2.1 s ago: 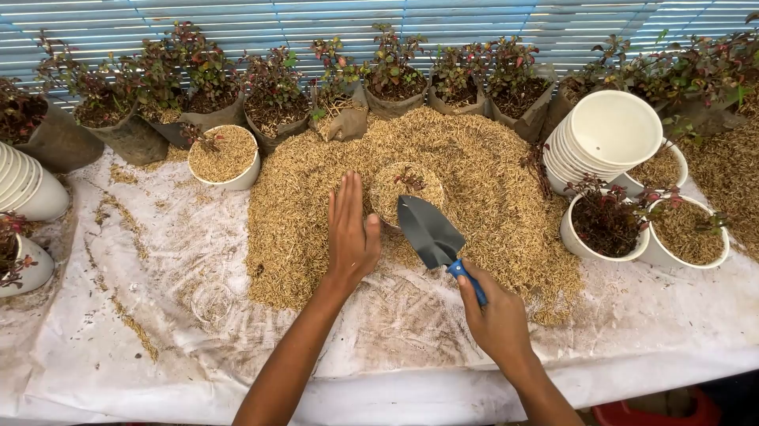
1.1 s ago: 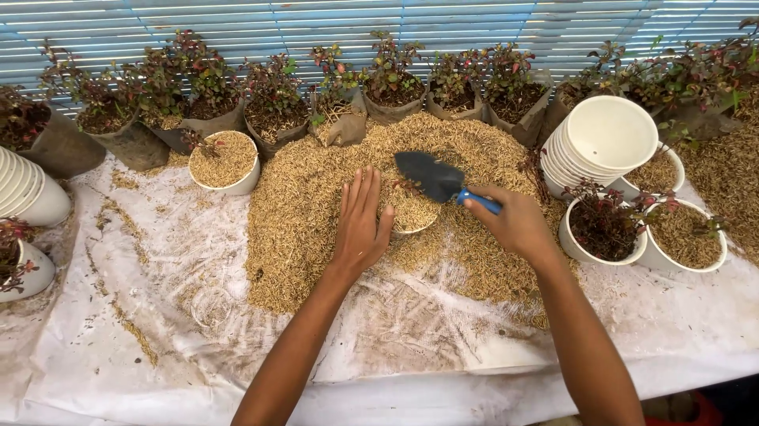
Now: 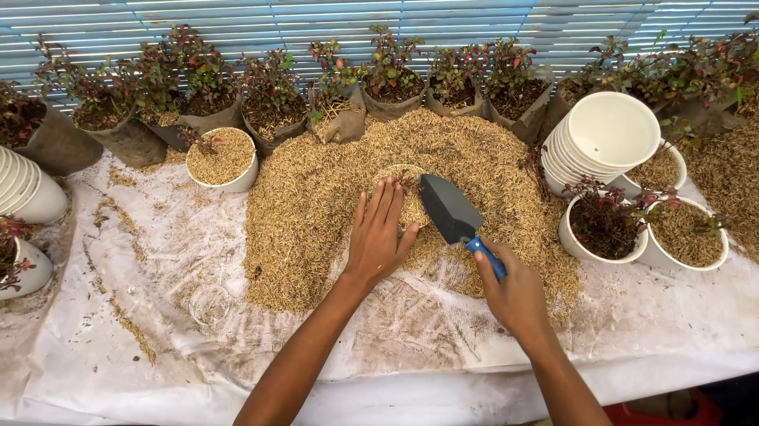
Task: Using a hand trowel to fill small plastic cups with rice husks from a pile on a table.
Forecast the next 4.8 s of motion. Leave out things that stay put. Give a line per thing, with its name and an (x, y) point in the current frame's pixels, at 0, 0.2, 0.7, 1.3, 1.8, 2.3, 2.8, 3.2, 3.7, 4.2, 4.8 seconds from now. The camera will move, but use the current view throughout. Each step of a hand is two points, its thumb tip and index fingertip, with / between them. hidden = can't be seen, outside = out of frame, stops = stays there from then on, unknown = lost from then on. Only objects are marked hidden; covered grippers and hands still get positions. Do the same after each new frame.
hand trowel with blue handle: (461, 226) (459, 241) (428, 253) (421, 245) (483, 245) (455, 224) (477, 194) (477, 171) (451, 191) (464, 203) (457, 217)
left hand: (418, 224)/(402, 189) (405, 222)/(390, 184) (358, 210)/(343, 182) (367, 212)/(362, 182) (393, 221)/(383, 188) (390, 221)/(385, 191) (389, 218)/(387, 191) (389, 219)/(386, 192) (390, 198)/(387, 163) (417, 211)/(406, 170) (416, 212)/(401, 179)
right hand: (479, 258)/(481, 247) (476, 277)/(478, 260) (448, 288)/(450, 267) (439, 276)/(438, 260) (498, 275)/(501, 266) (457, 245)/(462, 238) (486, 217)/(492, 205) (488, 201)/(493, 187) (476, 210)/(474, 200) (485, 225)/(486, 218) (478, 242)/(477, 231)

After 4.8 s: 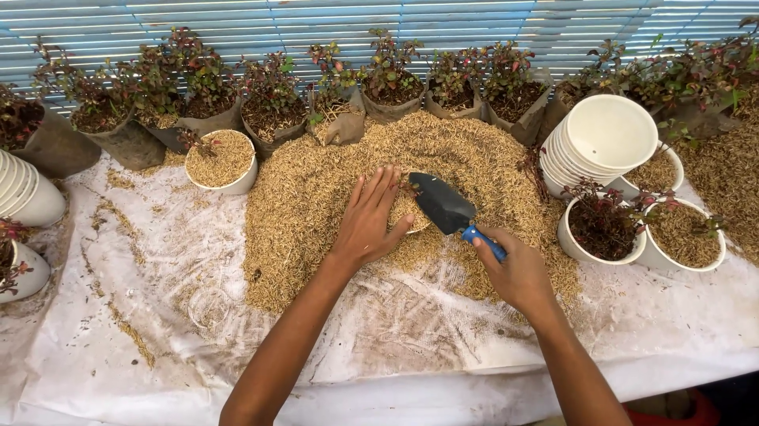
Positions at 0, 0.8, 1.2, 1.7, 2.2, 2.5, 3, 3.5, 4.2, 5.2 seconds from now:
hand trowel with blue handle: (457, 218) (458, 236) (450, 235) (447, 233) (447, 233) (447, 232) (446, 232) (446, 232) (442, 229) (353, 272)
white cup with husks and seedling: (404, 200) (402, 199) (402, 200) (372, 192) (195, 216) (193, 228) (205, 225) stops
left hand: (415, 213)/(400, 181) (387, 217)/(365, 211) (392, 220)/(370, 213) (355, 219)/(338, 195) (184, 253)/(163, 232) (184, 261)/(168, 249) (194, 257)/(177, 245) (194, 253)/(181, 237) (280, 258)/(288, 254) (324, 187)/(329, 208)
right hand: (477, 243)/(476, 232) (468, 262)/(472, 249) (449, 260)/(457, 250) (450, 262)/(458, 251) (449, 260)/(458, 250) (449, 261)/(458, 251) (450, 259)/(459, 249) (451, 259)/(460, 249) (445, 256)/(454, 249) (382, 285)/(377, 282)

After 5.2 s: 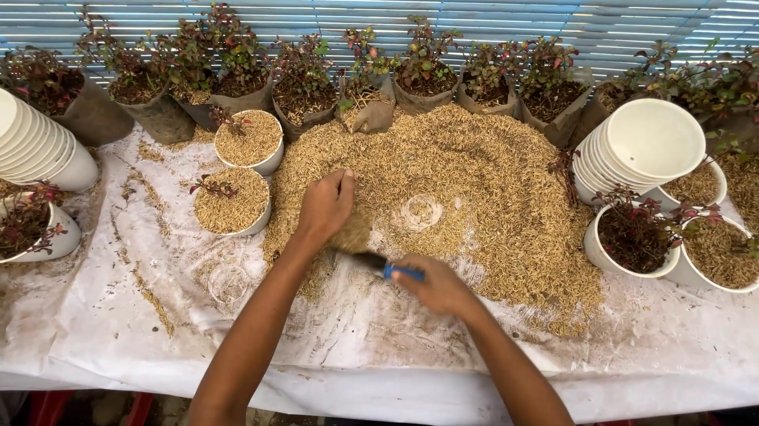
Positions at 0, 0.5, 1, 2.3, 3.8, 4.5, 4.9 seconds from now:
hand trowel with blue handle: (372, 262) (451, 211) (351, 274) (404, 215) (475, 203) (466, 228) (492, 201)
left hand: (350, 175)/(354, 195) (322, 164)/(334, 189) (332, 162)/(345, 184) (332, 163)/(343, 178) (375, 204)/(381, 222) (365, 191)/(376, 212) (387, 195)/(391, 218)
right hand: (401, 277)/(395, 274) (470, 234)/(460, 235) (379, 291)/(375, 291) (420, 230)/(420, 232) (494, 219)/(489, 227) (479, 245)/(482, 244) (516, 221)/(513, 231)

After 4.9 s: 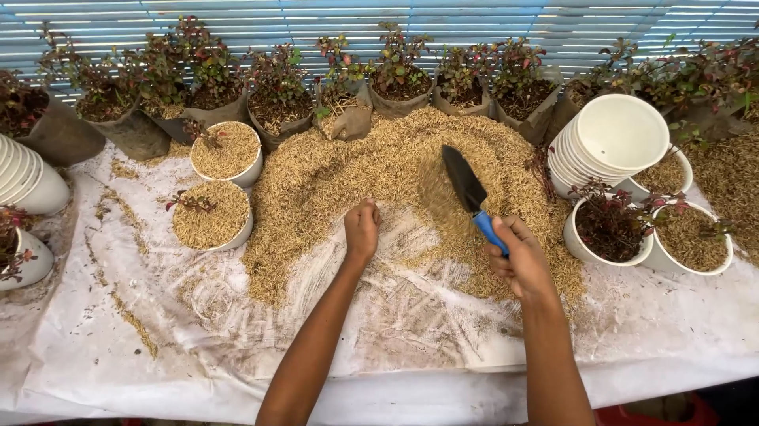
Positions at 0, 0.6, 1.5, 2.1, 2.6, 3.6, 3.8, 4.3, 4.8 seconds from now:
hand trowel with blue handle: (473, 201) (399, 277) (380, 266) (379, 317) (343, 337) (363, 345) (416, 290) (465, 252) (460, 228)
left hand: (371, 201)/(375, 223) (343, 155)/(358, 165) (329, 153)/(349, 178) (325, 154)/(342, 178) (321, 154)/(339, 180) (344, 161)/(353, 187) (347, 170)/(354, 194) (364, 203)/(375, 226) (362, 208)/(368, 232)
right hand: (498, 220)/(495, 230) (419, 297)/(416, 293) (393, 292)/(390, 290) (398, 344)/(397, 340) (369, 359)/(364, 355) (391, 364)/(385, 359) (430, 318)/(428, 313) (478, 270)/(479, 270) (475, 242)/(470, 249)

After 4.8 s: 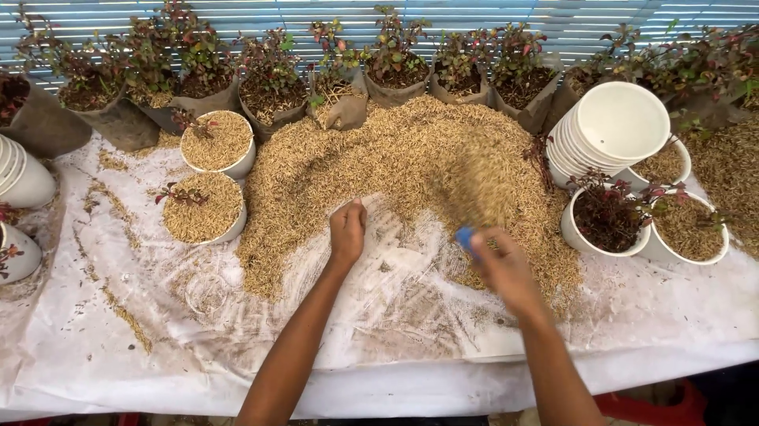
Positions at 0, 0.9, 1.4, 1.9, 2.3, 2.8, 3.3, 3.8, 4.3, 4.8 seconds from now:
hand trowel with blue handle: (457, 220) (489, 181) (405, 289) (434, 210) (474, 192) (460, 225) (458, 241) (453, 234) stops
left hand: (357, 200)/(363, 224) (364, 204)/(367, 228) (324, 205)/(342, 221) (367, 205)/(372, 227) (378, 178)/(386, 201) (372, 182)/(385, 204) (355, 183)/(370, 201) (358, 182)/(374, 202) (359, 183)/(373, 202) (366, 181)/(377, 204)
right hand: (472, 234)/(467, 240) (513, 202)/(509, 213) (429, 303)/(425, 306) (458, 222)/(451, 229) (499, 213)/(489, 220) (475, 252)/(471, 253) (470, 263)/(474, 260) (462, 254)/(465, 251) (466, 253)/(470, 250) (457, 264)/(480, 240)

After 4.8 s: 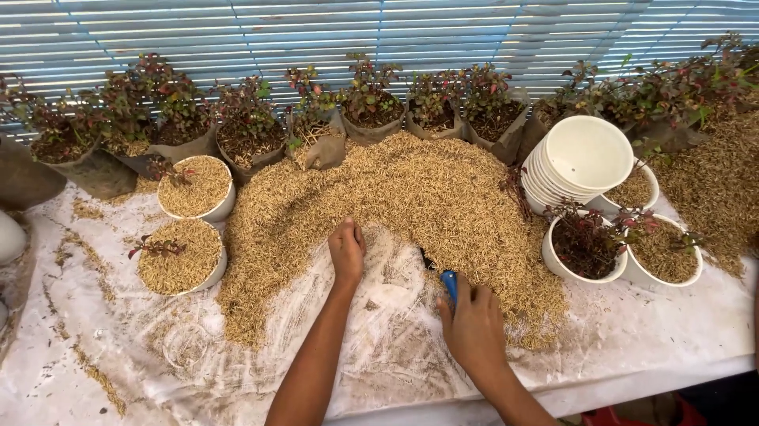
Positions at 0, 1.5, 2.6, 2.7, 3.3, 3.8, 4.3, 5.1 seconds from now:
hand trowel with blue handle: (440, 270) (440, 270) (440, 270) (440, 270) (438, 270) (439, 270) (438, 265) (412, 258)
empty white cup with drainage holes: (588, 155) (550, 152) (386, 225) (386, 225) (387, 225) (388, 224) (384, 222) (340, 217)
left hand: (347, 220)/(359, 243) (345, 222)/(358, 235) (398, 252)/(351, 202) (400, 253)/(350, 202) (400, 254)/(353, 201) (401, 255)/(354, 202) (403, 259)/(344, 201) (371, 244)/(298, 215)
right hand: (441, 300)/(463, 274) (547, 192)/(550, 194) (456, 285)/(465, 263) (453, 296)/(467, 276) (447, 297)/(461, 290) (443, 292)/(460, 294) (447, 287)/(452, 285) (419, 281)/(422, 278)

